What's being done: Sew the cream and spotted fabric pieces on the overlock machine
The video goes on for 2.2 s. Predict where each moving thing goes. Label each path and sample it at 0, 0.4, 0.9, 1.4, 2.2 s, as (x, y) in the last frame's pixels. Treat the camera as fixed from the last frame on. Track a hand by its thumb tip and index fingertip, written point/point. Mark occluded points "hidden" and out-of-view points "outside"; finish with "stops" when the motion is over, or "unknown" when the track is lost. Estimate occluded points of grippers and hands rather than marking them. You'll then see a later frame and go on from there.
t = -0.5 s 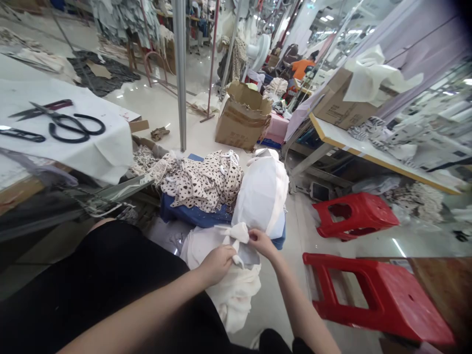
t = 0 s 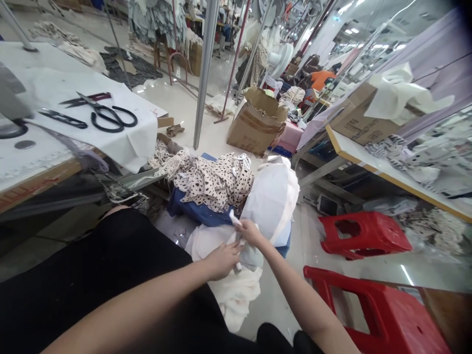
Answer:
right hand: (232, 225)/(234, 228) (260, 246)/(260, 259) (283, 304)/(271, 314) (248, 240)/(243, 234) (250, 259)/(253, 262)

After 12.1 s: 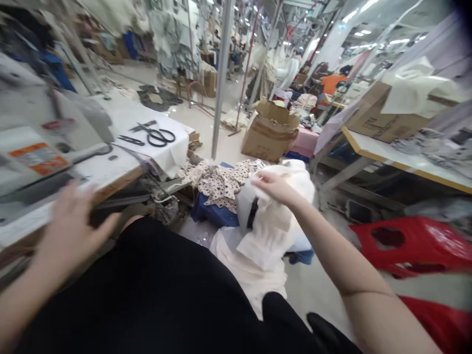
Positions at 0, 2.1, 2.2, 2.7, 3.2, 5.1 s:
cream fabric piece: (267, 228) outside outside outside outside outside
right hand: (254, 184)/(256, 187) outside unknown

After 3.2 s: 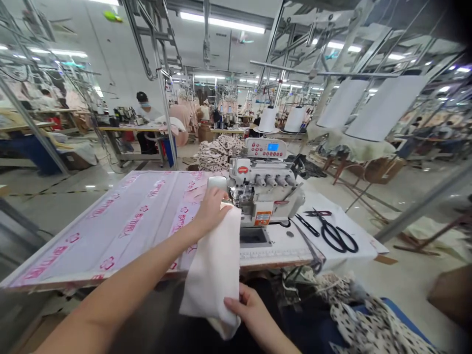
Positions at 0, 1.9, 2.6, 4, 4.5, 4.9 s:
cream fabric piece: (215, 267) (174, 273) (217, 259) (226, 241) (234, 233) (237, 234)
left hand: (231, 206)/(231, 204) (171, 216)/(176, 210) (227, 201)/(225, 191) (221, 237)/(229, 226) (242, 250)/(249, 244) (235, 256)/(246, 251)
right hand: (226, 303)/(219, 294) (180, 348)/(166, 341) (245, 236)/(238, 220) (236, 236)/(239, 218) (243, 232)/(245, 217) (253, 223)/(248, 229)

